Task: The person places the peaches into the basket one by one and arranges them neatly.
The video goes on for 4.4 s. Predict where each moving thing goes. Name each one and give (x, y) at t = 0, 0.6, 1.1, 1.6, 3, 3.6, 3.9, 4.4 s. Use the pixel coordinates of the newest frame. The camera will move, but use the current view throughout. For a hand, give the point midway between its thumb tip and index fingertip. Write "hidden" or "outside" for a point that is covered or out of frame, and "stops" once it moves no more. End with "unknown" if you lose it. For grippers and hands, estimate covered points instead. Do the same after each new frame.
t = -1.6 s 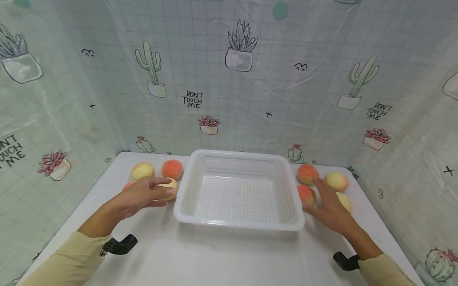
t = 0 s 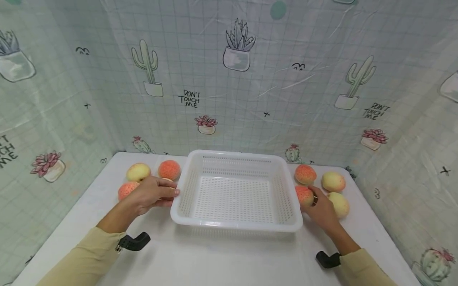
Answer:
red and yellow peach: (303, 197) (304, 197) (307, 196) (310, 193) (309, 183) (302, 181) (300, 179) (296, 177)
right hand: (303, 196) (305, 196) (308, 195) (311, 191) (309, 182) (303, 179) (300, 177) (297, 175)

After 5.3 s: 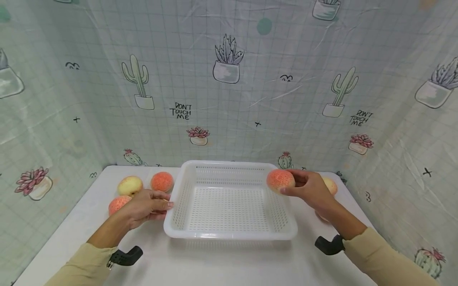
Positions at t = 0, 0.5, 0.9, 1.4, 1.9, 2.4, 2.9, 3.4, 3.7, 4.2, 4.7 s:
red and yellow peach: (281, 182) (276, 182) (272, 181) (267, 180) (264, 178) (260, 177) (256, 177) (250, 178) (247, 178) (243, 178) (237, 179)
right hand: (281, 180) (277, 179) (272, 179) (268, 179) (263, 178) (260, 176) (256, 176) (249, 177) (246, 177) (242, 177) (237, 178)

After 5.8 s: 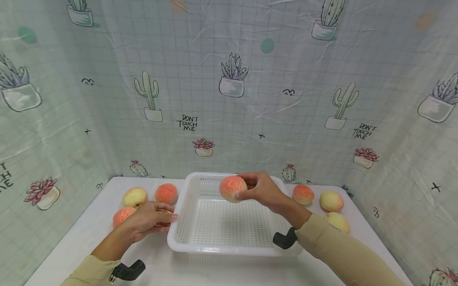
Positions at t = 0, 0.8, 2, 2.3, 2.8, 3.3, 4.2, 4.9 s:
red and yellow peach: (233, 189) (227, 190) (219, 191) (218, 191) (215, 192) (213, 192) (210, 192) (208, 191)
right hand: (232, 188) (225, 188) (217, 190) (216, 190) (213, 190) (211, 190) (208, 190) (206, 190)

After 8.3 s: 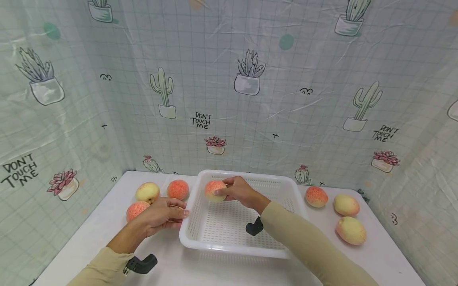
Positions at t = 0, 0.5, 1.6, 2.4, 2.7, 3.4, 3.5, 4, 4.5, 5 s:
red and yellow peach: (215, 191) (215, 192) (215, 195) (215, 198) (216, 200) (223, 199) stops
right hand: (213, 190) (213, 191) (213, 194) (212, 198) (214, 199) (226, 190) (228, 188) (251, 179) (278, 175) (305, 175)

